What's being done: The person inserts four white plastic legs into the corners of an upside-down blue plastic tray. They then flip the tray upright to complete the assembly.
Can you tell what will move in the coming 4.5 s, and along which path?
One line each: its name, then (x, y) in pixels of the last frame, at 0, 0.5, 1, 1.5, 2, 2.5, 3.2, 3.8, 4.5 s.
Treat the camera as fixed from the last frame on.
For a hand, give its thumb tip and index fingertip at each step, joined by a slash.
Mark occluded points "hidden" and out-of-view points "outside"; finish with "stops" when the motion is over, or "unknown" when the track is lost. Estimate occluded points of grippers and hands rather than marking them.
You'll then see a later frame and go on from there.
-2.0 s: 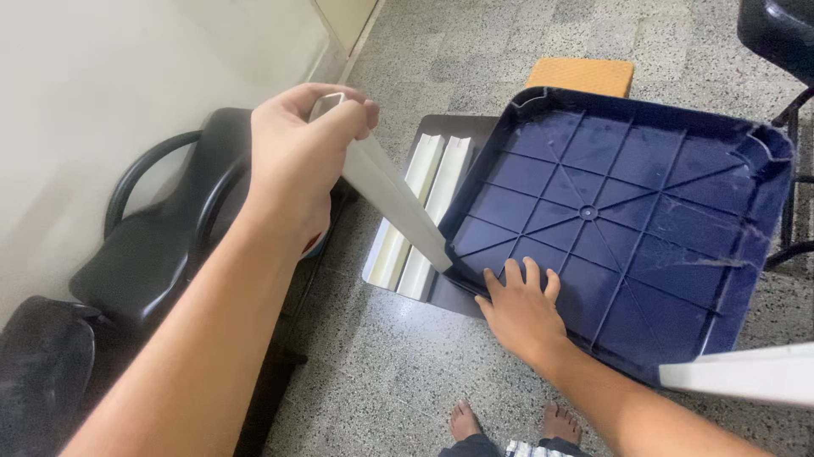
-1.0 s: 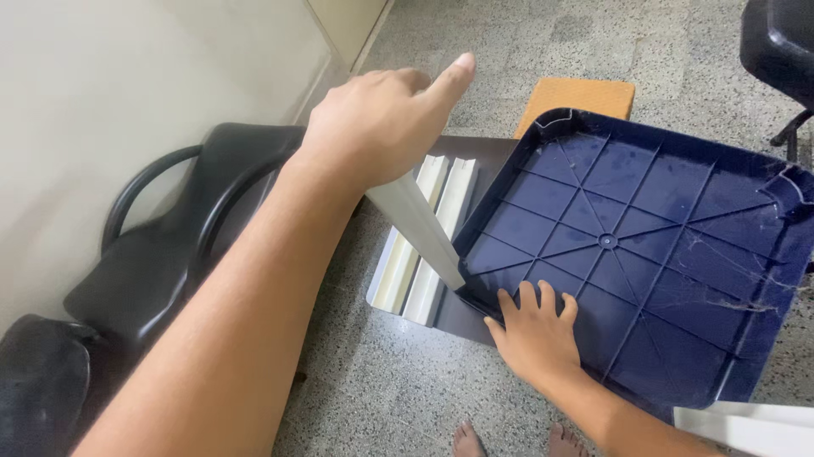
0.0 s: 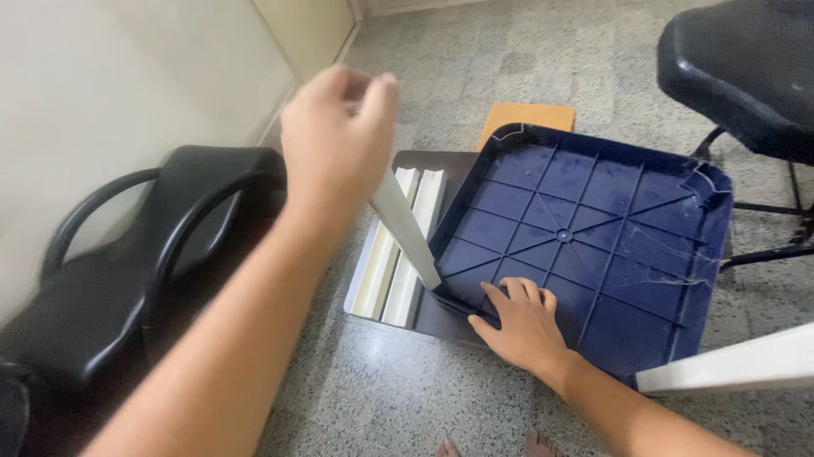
blue plastic tray: (579, 248) (578, 242) (573, 243) (569, 249) (561, 253) (570, 261) (519, 278) (502, 265) (521, 252)
white plastic leg: (394, 209) (393, 231) (396, 198) (384, 209) (365, 218) (384, 194) (335, 121) stops
white plastic leg: (735, 363) (735, 363) (735, 363) (735, 363) (735, 363) (796, 389) (552, 406) (384, 292) (365, 233)
left hand: (386, 81)/(366, 87) (402, 120)/(382, 86) (400, 90)/(386, 55) (396, 91)/(380, 57) (385, 111)/(320, 53) (385, 128)/(350, 99) (380, 208)/(359, 177) (374, 300)/(398, 266) (428, 281)/(383, 230)
right hand: (474, 322)/(484, 283) (514, 335)/(514, 303) (581, 444)/(564, 428) (701, 345)/(710, 309) (684, 354)/(664, 314) outside/(684, 361) outside/(493, 383) (410, 321)/(382, 245) (368, 257)/(360, 214)

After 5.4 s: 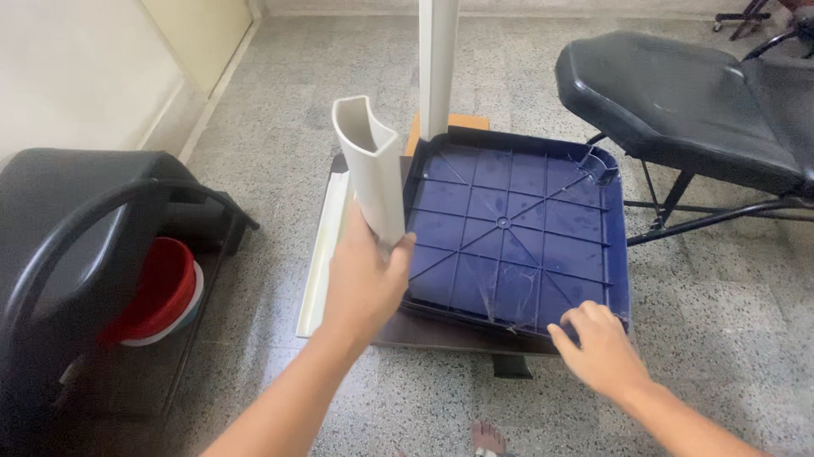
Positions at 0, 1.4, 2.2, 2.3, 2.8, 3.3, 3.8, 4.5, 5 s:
blue plastic tray: (511, 232) (516, 230) (518, 239) (517, 237) (513, 230) (503, 227) (494, 232) (486, 236) (484, 231)
white plastic leg: (376, 184) (385, 82) stops
white plastic leg: (323, 251) (323, 251) (323, 251) (323, 251) (323, 251) (323, 251) (323, 251) (330, 249) (313, 235)
left hand: (409, 237)/(376, 195) (438, 291)/(424, 298) (436, 309)/(425, 315) (426, 300)/(415, 306) (409, 296)/(398, 295) (385, 293)/(376, 296) (366, 284)/(359, 293) (321, 323)/(294, 321) (282, 282)/(289, 291)
right hand: (553, 331)/(566, 326) (626, 293)/(611, 281) (598, 326)/(594, 320) (588, 327)/(586, 323) (580, 326)/(577, 303) (561, 326)/(564, 324) (546, 335)/(550, 337) (545, 338)/(551, 339) (543, 335)/(546, 333)

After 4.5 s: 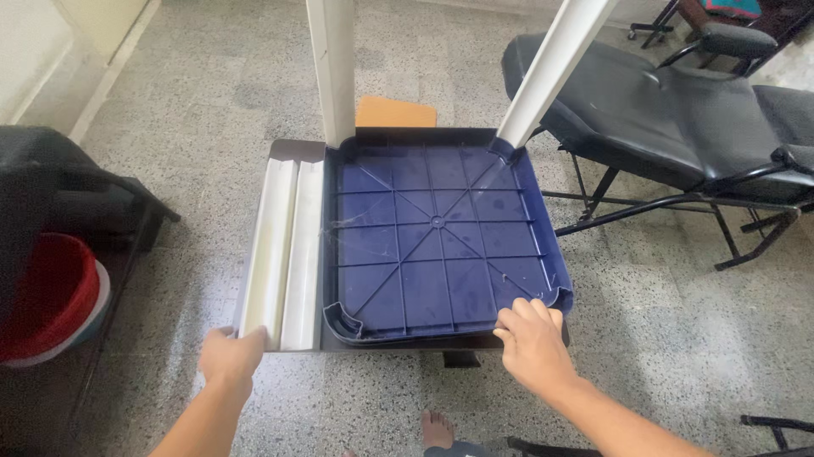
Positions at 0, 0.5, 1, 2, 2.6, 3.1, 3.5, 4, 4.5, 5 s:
white plastic leg: (268, 248) (245, 234) (206, 217) (270, 237) (272, 245) (283, 233) (303, 225) (362, 211) (331, 211) (303, 219)
left hand: (260, 331)/(228, 331) (211, 290)/(220, 298) (152, 265)/(168, 271) (236, 244)/(155, 191) (288, 228)/(213, 174) (310, 229)/(249, 176) (343, 226)/(289, 165) (407, 212)/(351, 146) (392, 198)/(335, 167) (345, 196)/(294, 168)
right hand: (498, 331)/(503, 332) (495, 328)/(498, 326) (427, 304)/(426, 275) (352, 277)/(322, 238) (293, 319)/(277, 298) (291, 323)/(272, 290) (301, 321)/(282, 290) (322, 314)/(303, 281) (315, 317)/(298, 293) (312, 313)/(291, 274)

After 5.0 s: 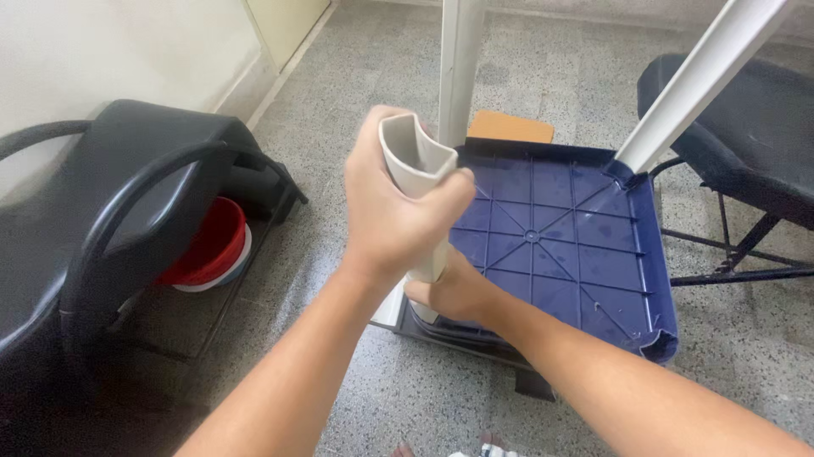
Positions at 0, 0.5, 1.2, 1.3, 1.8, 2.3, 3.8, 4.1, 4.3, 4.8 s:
white plastic leg: (422, 197) (429, 211) (418, 208) (419, 209) (417, 209) (421, 222) (433, 223) (417, 214) (427, 217) (413, 223)
left hand: (465, 178)/(428, 149) (469, 191)/(430, 153) (457, 194)/(419, 160) (458, 196)/(420, 161) (459, 190)/(422, 160) (452, 189)/(419, 163) (464, 208)/(435, 177) (442, 179)/(416, 156) (460, 201)/(433, 177) (446, 208)/(415, 187)
right hand: (408, 289)/(397, 251) (399, 289)/(390, 254) (396, 291)/(389, 260) (396, 289)/(389, 260) (433, 326)/(440, 273) (464, 336)/(481, 315) (463, 335)/(489, 335) stops

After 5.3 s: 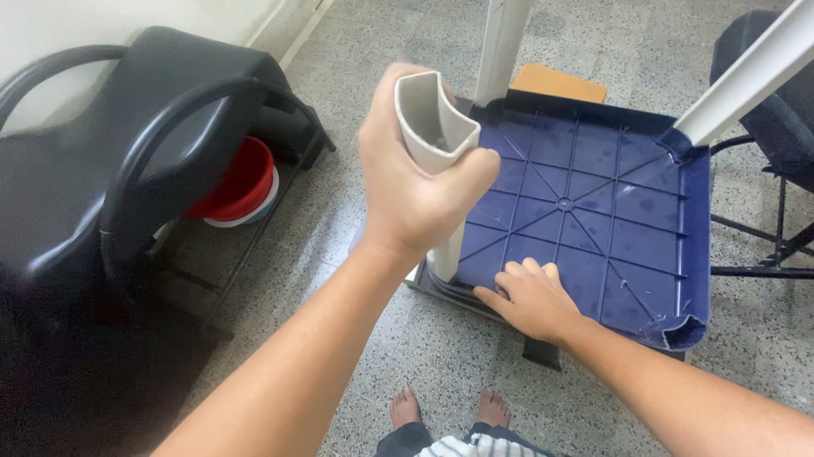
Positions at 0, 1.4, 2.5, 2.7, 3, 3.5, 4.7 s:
blue plastic tray: (570, 213) (562, 203) (592, 215) (603, 215) (617, 215) (626, 211) (602, 218)
white plastic leg: (440, 171) (452, 168) (430, 183) (422, 189) (429, 193) (437, 205) (447, 218)
left hand: (483, 147)/(449, 118) (502, 163)/(458, 119) (480, 163)/(444, 128) (474, 162)/(441, 128) (484, 127)/(456, 76) (547, 29)/(491, 63) (538, 81)/(483, 100)

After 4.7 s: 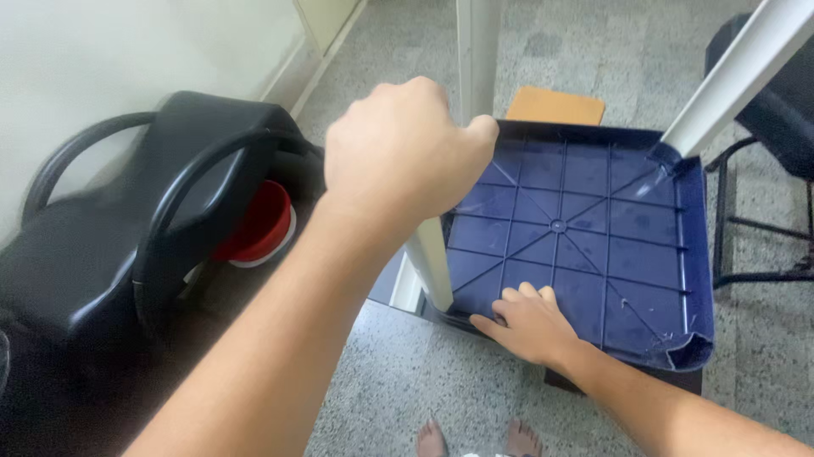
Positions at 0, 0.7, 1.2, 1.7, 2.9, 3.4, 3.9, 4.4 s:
blue plastic tray: (566, 237) (560, 237) (560, 242) (554, 241) (564, 249) (563, 254) (558, 252) (561, 247)
white plastic leg: (426, 248) (420, 241) (414, 232) (407, 228) (402, 133) (413, 100) (426, 71) (426, 71)
left hand: (475, 124)/(435, 142) (456, 117)/(430, 134) (449, 94)/(435, 106) (398, 98)/(384, 80) (402, 74)/(361, 50) (410, 40)/(394, 17) (457, 268)/(426, 251) (458, 319)/(450, 318)
right hand: (477, 324)/(504, 330) (569, 335)/(590, 323) (562, 340)/(584, 333) (593, 336)/(600, 312) (609, 329)/(615, 309) (589, 348)/(592, 331) (603, 335)/(617, 317) (626, 334)/(636, 321)

